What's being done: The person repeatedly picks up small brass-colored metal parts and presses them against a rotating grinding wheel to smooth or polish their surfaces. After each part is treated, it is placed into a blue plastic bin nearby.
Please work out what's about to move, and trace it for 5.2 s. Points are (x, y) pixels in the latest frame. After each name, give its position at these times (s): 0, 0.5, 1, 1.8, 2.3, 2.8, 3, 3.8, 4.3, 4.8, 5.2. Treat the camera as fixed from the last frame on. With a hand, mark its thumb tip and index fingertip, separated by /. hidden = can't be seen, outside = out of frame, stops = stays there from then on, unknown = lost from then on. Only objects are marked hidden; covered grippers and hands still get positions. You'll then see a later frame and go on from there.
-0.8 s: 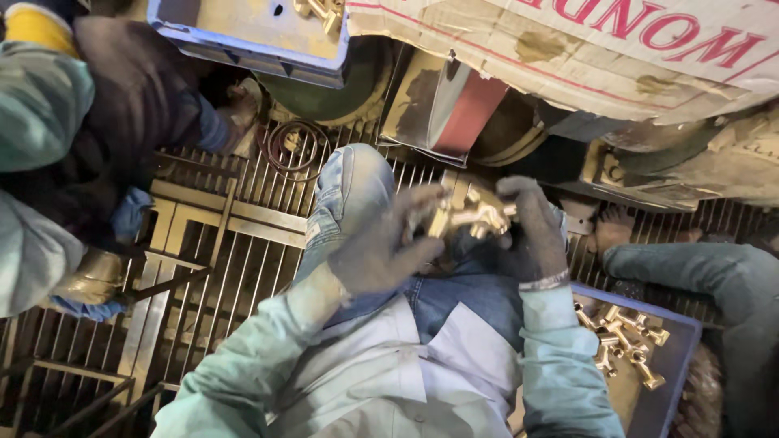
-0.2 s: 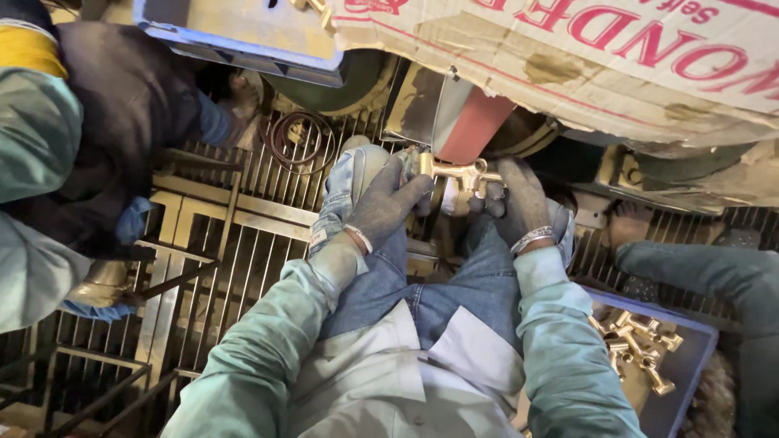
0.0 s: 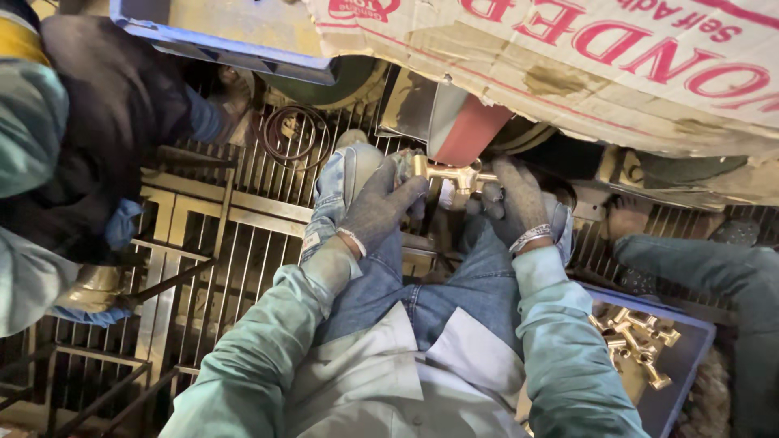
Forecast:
brass cross-shaped pipe fitting: (460, 176) (461, 177) (483, 234) (466, 185) (459, 176) (458, 175) (457, 172) (485, 184) (441, 182) (427, 164) (424, 164)
left hand: (422, 182)/(418, 161) (423, 180)/(419, 157) (431, 271)/(438, 224) (416, 150)/(431, 163) (415, 137)/(434, 153) (411, 139)/(424, 149) (408, 135)/(424, 152) (443, 183)/(430, 143) (400, 182)/(395, 149) (392, 161)/(383, 156) (388, 156)/(386, 155)
right hand: (489, 177)/(491, 170) (487, 196)/(487, 172) (535, 201)/(499, 212) (515, 188)/(499, 179) (501, 183)/(495, 175) (496, 188)/(497, 171) (483, 191)/(488, 159) (523, 190)/(518, 169) (494, 174)/(468, 172) (444, 165)/(442, 156) (467, 148)/(444, 155)

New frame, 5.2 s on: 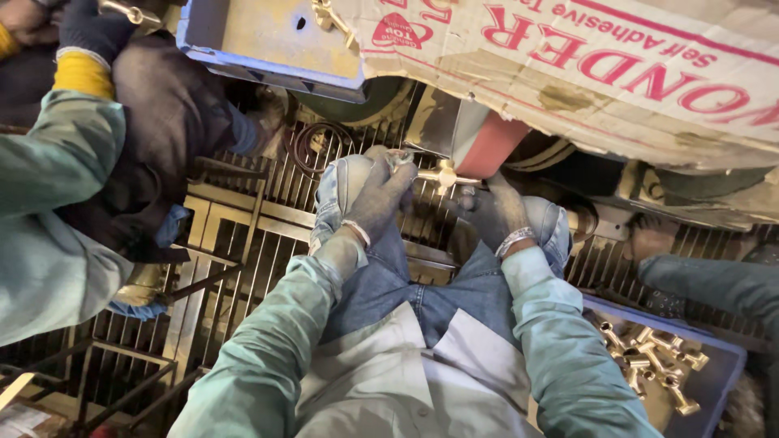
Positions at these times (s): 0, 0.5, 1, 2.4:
brass cross-shaped pipe fitting: (446, 178) (443, 172) (442, 168) (485, 190)
left hand: (412, 169)/(409, 169) (409, 150)/(411, 158) (411, 142)/(411, 154) (473, 200)/(471, 188)
right hand: (487, 164)/(465, 170) (472, 197)/(466, 176) (488, 164)/(474, 173) (479, 201)/(488, 173)

